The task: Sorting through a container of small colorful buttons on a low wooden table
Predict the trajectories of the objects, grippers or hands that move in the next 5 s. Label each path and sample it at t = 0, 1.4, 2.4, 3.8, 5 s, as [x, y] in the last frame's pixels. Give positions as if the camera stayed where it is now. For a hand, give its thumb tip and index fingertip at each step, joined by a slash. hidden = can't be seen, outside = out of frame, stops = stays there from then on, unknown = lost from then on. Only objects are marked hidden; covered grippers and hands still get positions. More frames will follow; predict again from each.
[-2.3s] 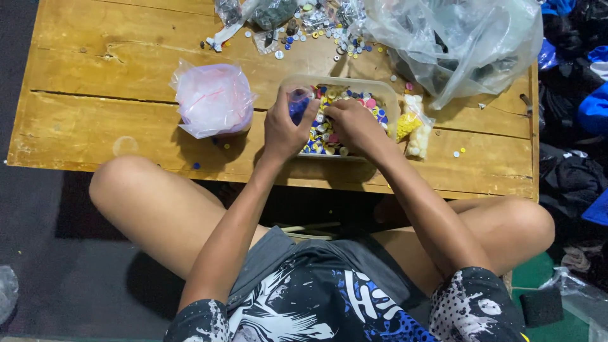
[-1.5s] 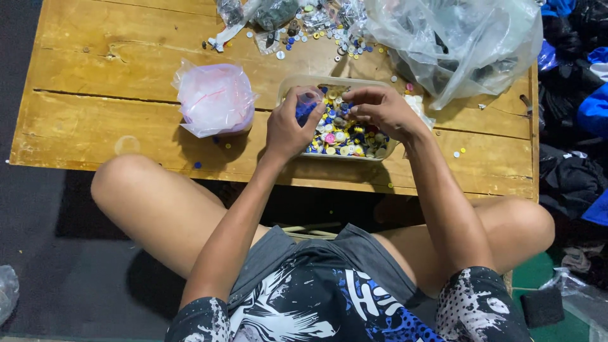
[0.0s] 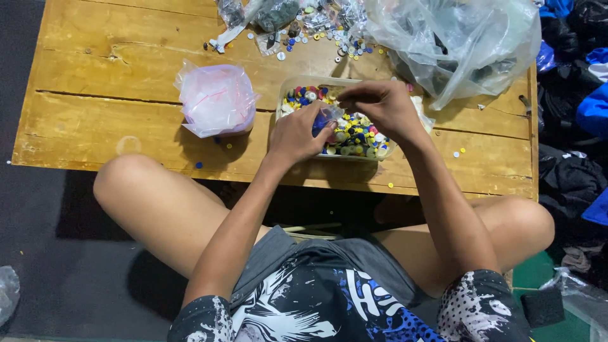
small clear bag of blue buttons: [325, 120] [313, 110] [304, 107] [319, 117] [320, 121]
left hand: [330, 130]/[326, 113] [328, 110]/[321, 99] [323, 105]/[309, 97] [327, 130]/[323, 109] [326, 134]/[325, 113]
right hand: [342, 106]/[338, 93] [350, 107]/[342, 98] [339, 111]/[337, 101] [335, 109]/[327, 100] [333, 115]/[329, 111]

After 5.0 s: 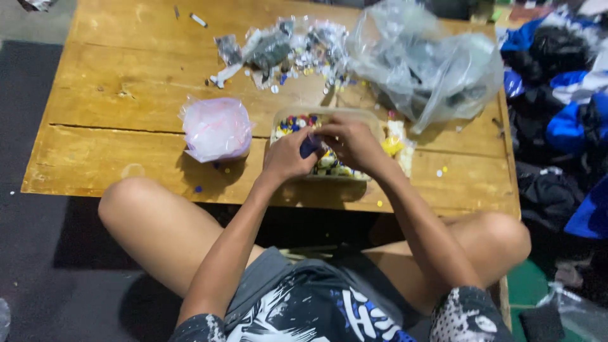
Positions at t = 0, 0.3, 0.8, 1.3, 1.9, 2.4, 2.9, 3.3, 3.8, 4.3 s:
small clear bag of blue buttons: [310, 145] [310, 148] [303, 139] [292, 130] [299, 136] [297, 133] [299, 132] [299, 131] [301, 134] [303, 134]
left hand: [315, 156]/[314, 138] [317, 159]/[319, 139] [322, 144]/[309, 127] [314, 130]/[295, 121] [319, 140]/[313, 127] [312, 130]/[307, 128] [310, 130]/[301, 130] [313, 127]/[303, 126] [315, 132]/[306, 129] [316, 136]/[307, 130]
right hand: [320, 139]/[316, 136] [325, 144]/[318, 141] [360, 133]/[356, 129] [338, 150]/[332, 140] [348, 134]/[343, 127] [355, 127]/[347, 122] [349, 140]/[342, 132] [342, 150]/[338, 139] [349, 135]/[344, 127] [345, 138]/[340, 126]

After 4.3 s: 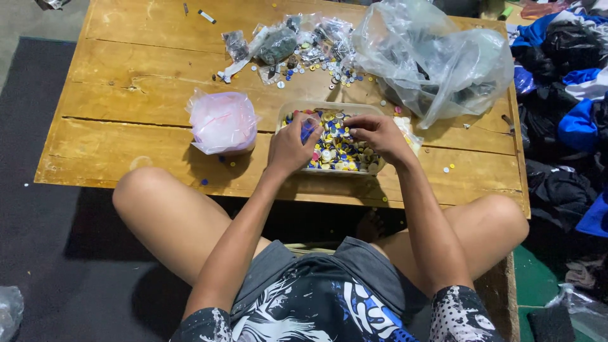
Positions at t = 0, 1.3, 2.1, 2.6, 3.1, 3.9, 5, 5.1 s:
small clear bag of blue buttons: [309, 128] [317, 140] [316, 141] [301, 126] [300, 128] [311, 131] stops
left hand: [322, 129]/[312, 124] [327, 149]/[321, 137] [311, 156]/[321, 131] [318, 128]/[313, 115] [314, 125]/[309, 121] [328, 131]/[319, 127] [324, 141]/[324, 128] [326, 138]/[324, 128]
right hand: [351, 133]/[345, 121] [336, 131]/[329, 119] [329, 134]/[323, 123] [343, 127]/[340, 121] [337, 134]/[333, 127] [345, 117]/[340, 106] [329, 118]/[325, 110] [333, 113]/[330, 104]

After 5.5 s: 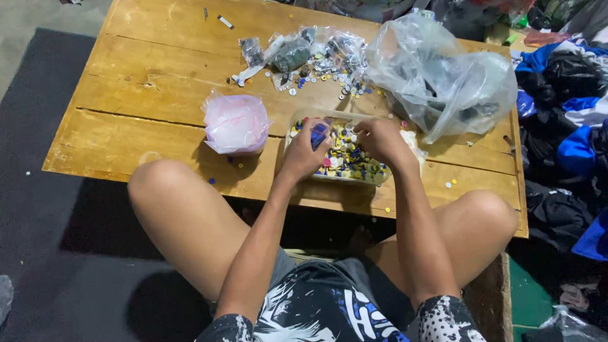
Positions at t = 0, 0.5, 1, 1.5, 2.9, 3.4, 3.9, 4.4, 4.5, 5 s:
small clear bag of blue buttons: [319, 134] [312, 132] [308, 136] [303, 132] [322, 139] [321, 143] [338, 143] [333, 132] stops
left hand: [331, 141]/[327, 127] [326, 137]/[314, 128] [327, 130]/[326, 129] [317, 122]/[315, 127] [329, 150]/[328, 140] [334, 152]/[335, 129] [333, 152]/[340, 134] [327, 146]/[332, 128] [329, 146]/[334, 131] [336, 145]/[332, 139]
right hand: [361, 136]/[355, 133] [330, 146]/[328, 130] [338, 144]/[337, 140] [330, 146]/[329, 141] [334, 133]/[328, 124] [331, 143]/[328, 140] [347, 136]/[345, 134] [340, 128]/[335, 120] [344, 130]/[339, 121] [348, 130]/[346, 128]

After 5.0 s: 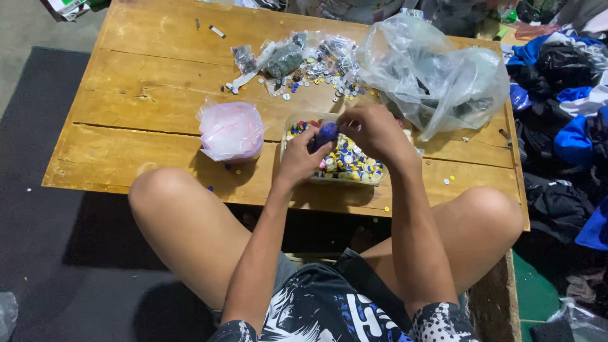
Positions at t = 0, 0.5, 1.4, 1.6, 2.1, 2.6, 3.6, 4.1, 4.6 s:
small clear bag of blue buttons: [327, 134] [322, 134] [316, 136] [310, 134] [305, 133] [312, 136] [311, 138] [315, 142] [317, 143]
left hand: [331, 146]/[326, 140] [328, 141]/[327, 137] [331, 142]/[326, 129] [328, 134]/[314, 125] [321, 128]/[312, 124] [328, 134]/[320, 127] [329, 137]/[316, 129] [328, 142]/[319, 135] [330, 144]/[321, 137]
right hand: [342, 130]/[340, 128] [337, 129]/[332, 121] [338, 120]/[332, 115] [343, 133]/[340, 125] [327, 164]/[326, 159] [341, 141]/[337, 136] [336, 161]/[334, 153] [351, 138]/[343, 135] [367, 135]/[359, 127]

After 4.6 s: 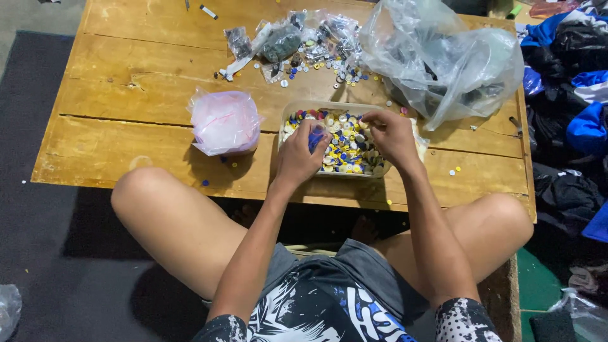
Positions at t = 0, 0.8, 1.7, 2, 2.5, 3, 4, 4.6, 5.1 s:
small clear bag of blue buttons: [316, 137] [319, 137] [321, 139] [321, 142] [321, 142] [321, 142] stops
left hand: [330, 138]/[321, 131] [331, 140]/[321, 132] [336, 139]/[325, 135] [335, 142]/[325, 137] [334, 144]/[326, 137] [333, 144]/[325, 138] [332, 147]/[324, 138] [332, 150]/[324, 141] [335, 154]/[325, 143]
right hand: [369, 127]/[361, 119] [347, 146]/[343, 140] [360, 162]/[356, 150] [352, 156]/[347, 148] [364, 143]/[355, 135] [353, 158]/[353, 153] [349, 138]/[353, 130] [353, 139]/[352, 133] [344, 139]/[345, 136]

